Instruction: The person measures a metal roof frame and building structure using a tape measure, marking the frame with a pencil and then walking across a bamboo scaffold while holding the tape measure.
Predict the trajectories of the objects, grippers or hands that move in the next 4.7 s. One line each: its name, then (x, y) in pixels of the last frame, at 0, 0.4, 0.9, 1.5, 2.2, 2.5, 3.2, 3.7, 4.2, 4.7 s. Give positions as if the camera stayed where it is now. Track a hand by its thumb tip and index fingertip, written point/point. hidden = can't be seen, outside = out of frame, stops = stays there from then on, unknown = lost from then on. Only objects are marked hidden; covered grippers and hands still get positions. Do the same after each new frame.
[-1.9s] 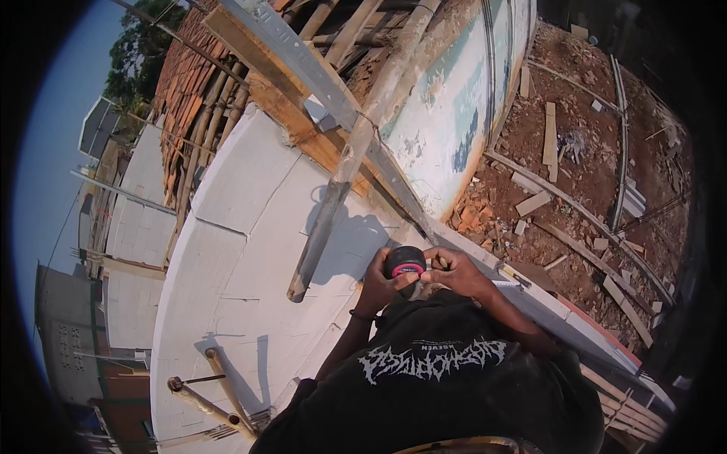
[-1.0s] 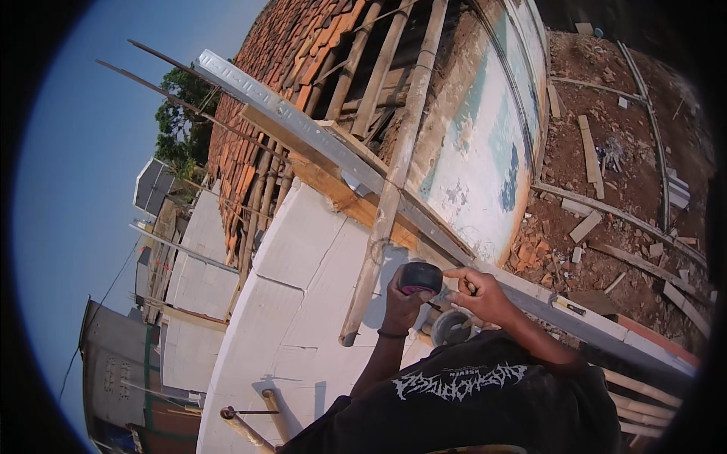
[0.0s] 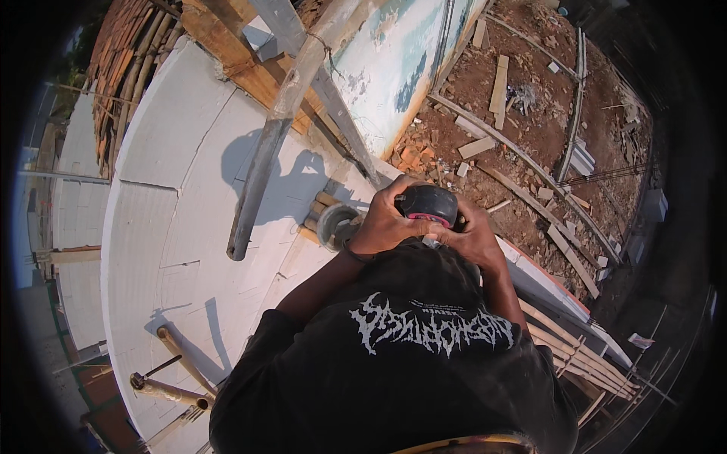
black and pink tape measure: (429, 207) (432, 216) (379, 240) (339, 216) hidden hidden hidden hidden hidden hidden
left hand: (438, 228)/(428, 192) (435, 235)/(431, 196) (385, 260)/(384, 216) (357, 238)/(362, 197) unknown
right hand: (429, 235)/(435, 202) (434, 235)/(434, 208) (383, 258)/(385, 230) (380, 233)/(372, 206) (335, 25)/(337, 29) outside outside (284, 2)/outside outside outside/(324, 3)

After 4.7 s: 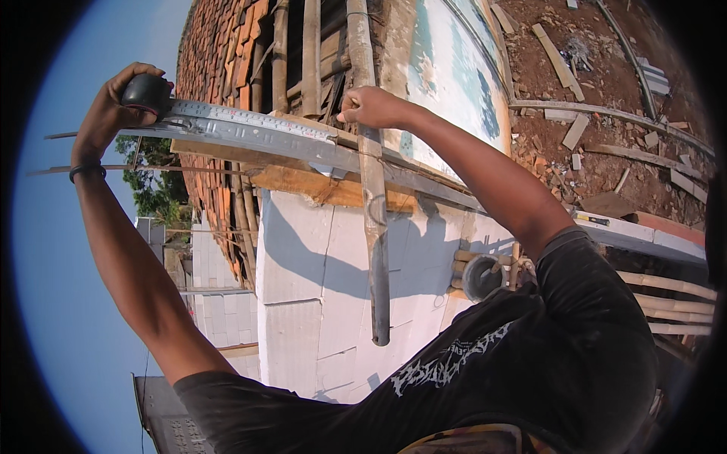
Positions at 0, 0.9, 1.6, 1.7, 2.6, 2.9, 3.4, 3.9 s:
short green pencil: hidden (340, 129) (359, 88) (359, 90) (346, 88) (324, 89) (262, 104) (357, 58)
right hand: (341, 113)/(350, 115) (339, 129)/(335, 117) (352, 90)/(348, 87) (353, 92)/(349, 89) (336, 94)/(336, 93) (312, 97)/(312, 94) (253, 108)/(258, 99) (343, 61)/(349, 56)

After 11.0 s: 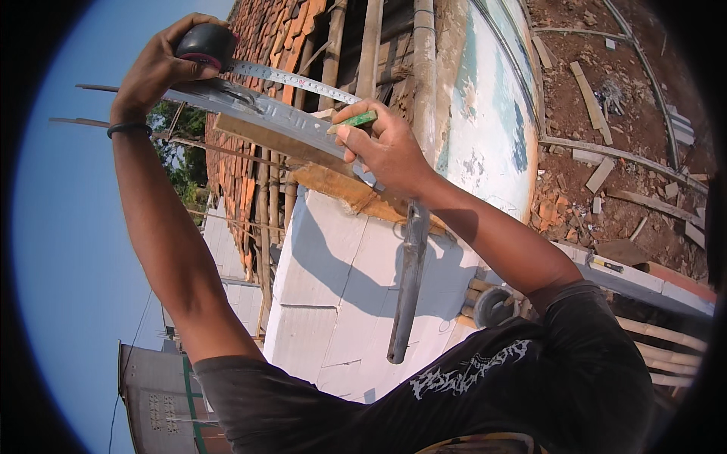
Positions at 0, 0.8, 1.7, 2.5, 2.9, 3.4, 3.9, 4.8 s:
black and pink tape measure: (207, 48) (487, 278) (478, 284) (495, 260) (457, 253) (440, 216) (422, 178) (100, 100)
left hand: (206, 73)/(220, 27) (500, 293)/(493, 263) (492, 294)/(478, 267) (503, 266)/(492, 245) (469, 261)/(447, 238) (448, 222)/(434, 201) (434, 191)/(413, 175) (92, 113)/(102, 72)
right hand: (345, 132)/(344, 127) (630, 256)/(623, 266) (598, 256)/(599, 262) (619, 288)/(620, 292) (614, 345)/(616, 342) (607, 363)/(604, 365) (594, 374)/(594, 375) (573, 179)/(570, 185)

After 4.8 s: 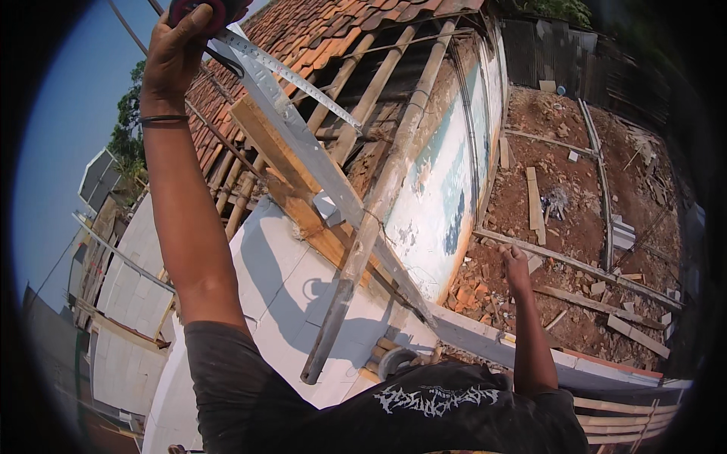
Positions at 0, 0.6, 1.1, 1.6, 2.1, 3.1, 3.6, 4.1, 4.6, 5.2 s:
black and pink tape measure: (208, 14) outside outside outside outside outside outside stops
short green pencil: hidden hidden (336, 99) (326, 101) (331, 101) (332, 82) (339, 78) (308, 31) (325, 49) (327, 51)
left hand: (203, 17)/outside outside outside outside outside outside outside stops
right hand: (500, 250)/(497, 254) (323, 107)/(326, 113) (315, 108)/(322, 114) (307, 109)/(314, 112) (314, 104)/(317, 109) (320, 84)/(318, 87) (327, 83)/(322, 83) (291, 39)/(288, 38) (313, 52)/(308, 54) (313, 56)/(311, 56)

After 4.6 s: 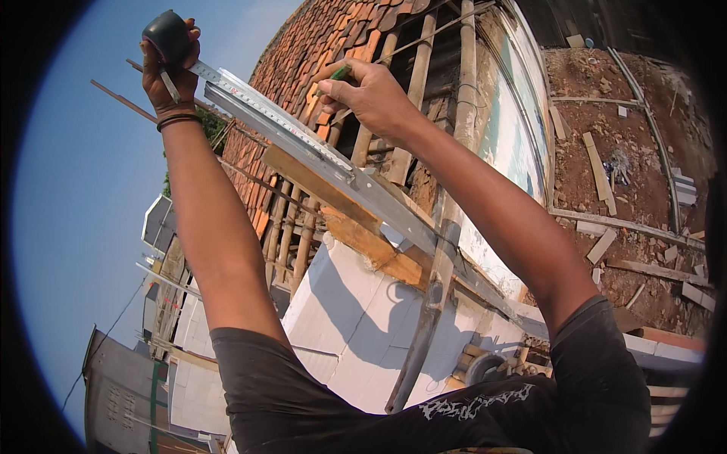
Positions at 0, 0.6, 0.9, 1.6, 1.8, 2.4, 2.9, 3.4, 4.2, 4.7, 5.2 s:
short green pencil: (337, 75) (341, 77) (352, 107) (327, 96) (282, 69) (257, 68) (257, 68) (252, 72) (253, 71) (260, 69) (260, 68)
right hand: (323, 84)/(320, 86) (326, 88)/(324, 87) (339, 120)/(340, 119) (315, 104)/(316, 103) (268, 82)/(271, 76) (247, 79)/(252, 72) stops

